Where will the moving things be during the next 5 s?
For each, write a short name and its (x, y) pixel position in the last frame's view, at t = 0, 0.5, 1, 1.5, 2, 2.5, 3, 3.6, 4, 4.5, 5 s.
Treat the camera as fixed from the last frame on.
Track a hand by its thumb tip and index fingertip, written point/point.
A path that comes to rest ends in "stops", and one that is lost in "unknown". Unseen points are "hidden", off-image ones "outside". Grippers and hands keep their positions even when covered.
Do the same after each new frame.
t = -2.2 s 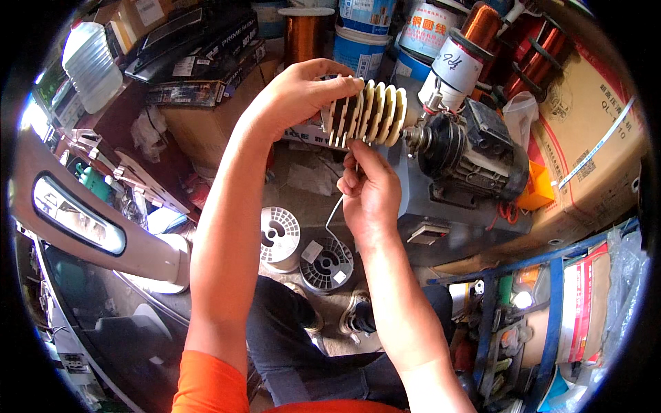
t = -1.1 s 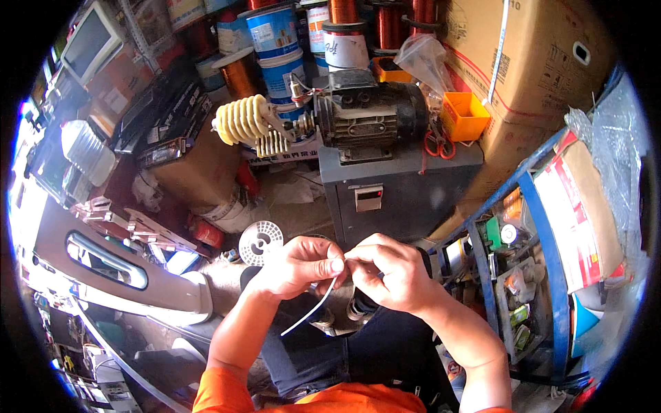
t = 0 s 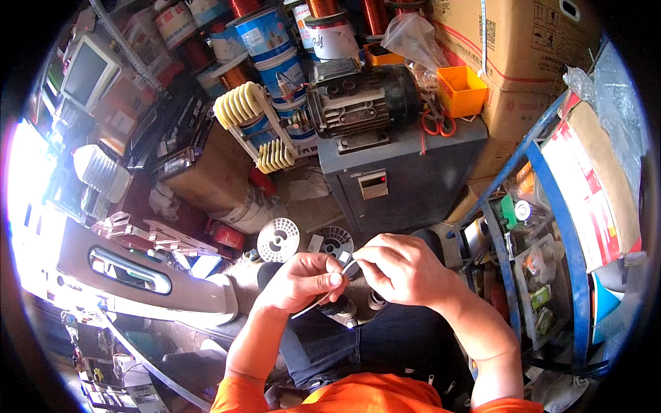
white insulation sleeving: (328, 287) (336, 290) (364, 266) (313, 205) (319, 210) (378, 242) (379, 288) (376, 233) (354, 257) (359, 244) (368, 233)
orange-handled scissors: (436, 120) (436, 120) (436, 120) (436, 120) (436, 120) (436, 120) (436, 120) (430, 118) (433, 130) (460, 139) (401, 295)
left hand: (338, 274)/(340, 285) (347, 276)/(349, 281) (361, 277)/(365, 278) (331, 230)/(341, 224) (341, 231)/(346, 224) (375, 265)/(375, 269) (366, 286)/(376, 280) (358, 257)/(369, 259) (348, 274)/(354, 279) (346, 256)/(354, 261) (349, 251)/(357, 256)
right hand: (370, 263)/(366, 256) (367, 257)/(369, 250) (368, 249)/(364, 250) (361, 255)/(366, 238) (365, 254)/(369, 247) (372, 272)/(370, 200) (375, 271)/(384, 268) (439, 128)/(443, 122) (443, 128)/(445, 125) (463, 148)/(466, 154) (394, 318)/(396, 309)

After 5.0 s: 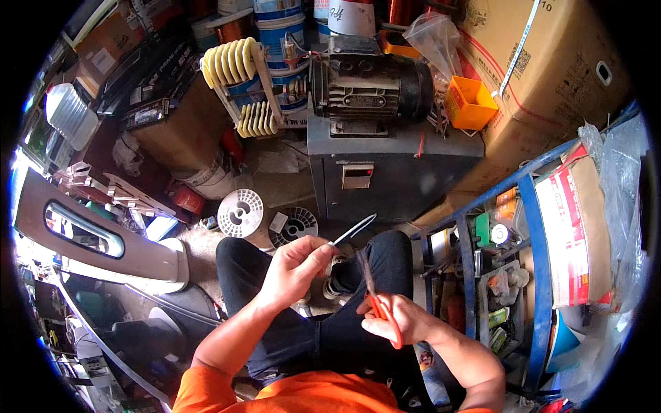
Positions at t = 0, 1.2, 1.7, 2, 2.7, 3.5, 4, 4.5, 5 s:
white insulation sleeving: (351, 231) (337, 266) (328, 248) (328, 246) (331, 245) (346, 260) (307, 221) (308, 231) (312, 238)
orange-handled scissors: (376, 301) (356, 304) (359, 305) (359, 304) (357, 299) (377, 292) (360, 301) (369, 296) (372, 290)
left hand: (328, 248)/(335, 254) (331, 270)/(330, 278) (331, 256)/(329, 256) (330, 254)/(329, 250) (336, 259)/(332, 256) (351, 275)/(346, 274) (261, 199)/(272, 191) (257, 207)/(265, 199) (260, 214)/(268, 206)
right hand: (366, 324)/(366, 313) (345, 322)/(353, 324) (352, 331)/(345, 337) (353, 329)/(344, 338) (344, 321)/(351, 329) (356, 313)/(367, 323) (351, 331)/(342, 339) (373, 319)/(349, 334) (376, 308)/(351, 323)

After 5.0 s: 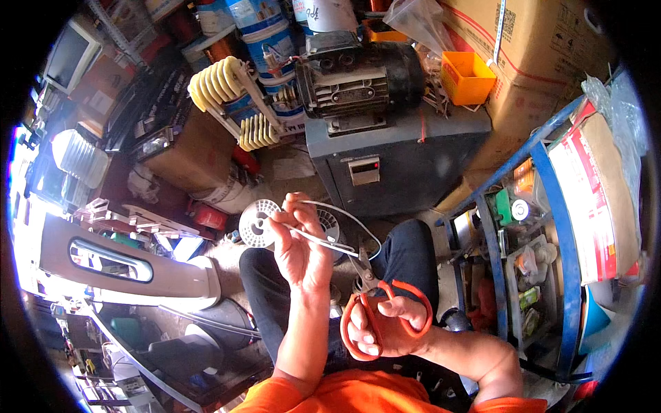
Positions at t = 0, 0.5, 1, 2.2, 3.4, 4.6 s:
white insulation sleeving: (318, 241) (317, 248) (316, 270) (243, 250) (405, 255) (372, 221)
orange-handled scissors: (373, 289) (375, 285) (373, 292) (330, 354) (441, 106) (441, 106)
left hand: (264, 224)/(270, 215) (258, 244)/(267, 225) (265, 260)/(272, 259) (200, 238)/(210, 219) (374, 210)/(399, 205) (370, 201)/(378, 204)
right hand: (387, 305)/(362, 323) (383, 300)/(364, 316) (382, 311)/(363, 326) (344, 359)/(355, 352) (582, 322)/(572, 331) unknown

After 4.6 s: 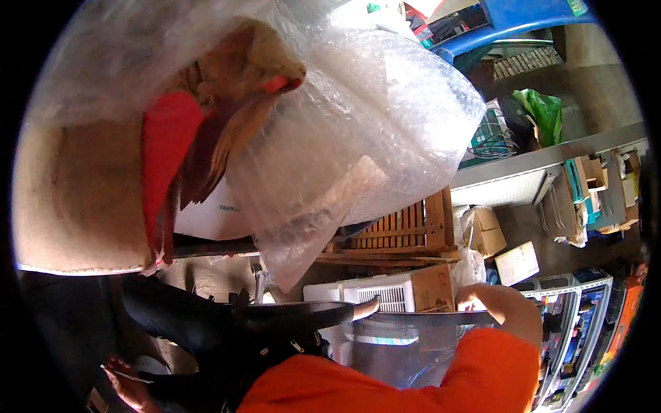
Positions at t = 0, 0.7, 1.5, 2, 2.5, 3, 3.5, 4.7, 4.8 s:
white insulation sleeving: (124, 374) (110, 372) outside outside (136, 353) (130, 341) (141, 345) (133, 368) (133, 365)
black wire spool: (148, 393) (148, 393) (148, 393) (148, 393) (148, 393) (149, 387) (158, 390) (166, 407) (166, 404)
left hand: (110, 380)/(107, 364) (112, 375)/(108, 365) outside outside (167, 384)/(170, 378) (166, 385)/(171, 383) (179, 392)/(182, 389) (144, 392)/(147, 390) (145, 395)/(149, 393)
right hand: (464, 252)/(465, 247) (455, 248)/(457, 242) (176, 411)/(169, 408) outside/(187, 410) (145, 352)/(147, 352) (135, 347)/(141, 340) (148, 350)/(154, 345) (138, 372)/(141, 370) (140, 369)/(141, 366)

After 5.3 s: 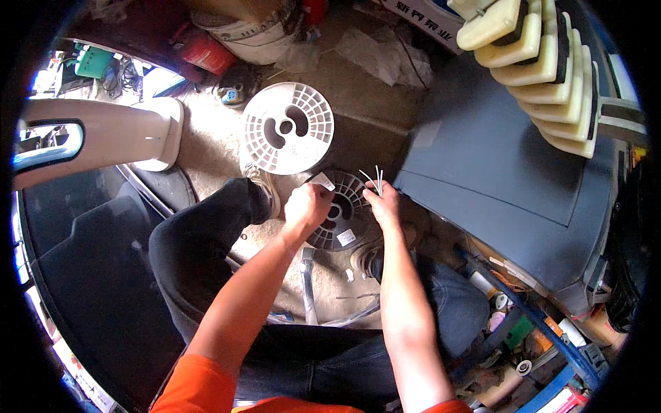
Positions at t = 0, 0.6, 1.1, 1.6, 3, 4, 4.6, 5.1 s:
white insulation sleeving: (376, 182) (379, 181) (388, 181) (413, 210) (369, 277) (375, 124) (351, 91) (350, 99)
thin copper wire: hidden hidden hidden hidden (321, 282) (224, 194) (227, 178) (235, 180)
left hand: (331, 193)/(324, 193) (328, 205)/(320, 209) (338, 200)/(335, 208) (357, 195)/(347, 197) (319, 300)/(318, 292) (219, 199)/(224, 206) (219, 185)/(220, 190) (225, 186)/(228, 192)
right hand: (365, 190)/(367, 185) (370, 188)/(372, 192) (374, 187)/(375, 192) (407, 212)/(404, 217) (334, 283)/(339, 285) (359, 135)/(365, 131) (338, 100)/(339, 99) (338, 111)/(340, 114)

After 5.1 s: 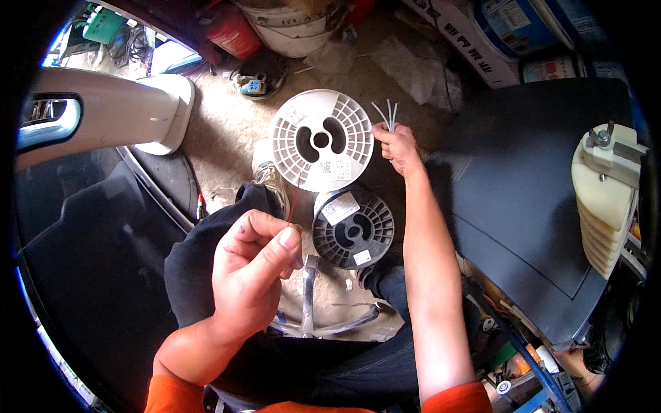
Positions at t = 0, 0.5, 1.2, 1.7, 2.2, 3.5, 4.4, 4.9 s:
white insulation sleeving: (388, 118) (388, 203) outside (476, 335) (481, 287) (462, 391) outside outside
thin copper wire: (297, 227) (240, 194) outside (410, 385) (406, 379) (417, 408) outside outside
left hand: (287, 235)/(287, 238) (240, 219)/(245, 217) outside (406, 388)/(405, 385) (397, 384)/(397, 383) outside/(400, 412) outside outside
right hand: (374, 127)/(375, 130) (368, 208)/(369, 207) outside (471, 338)/(489, 325) (472, 289)/(509, 283) (438, 401)/(437, 386) outside outside

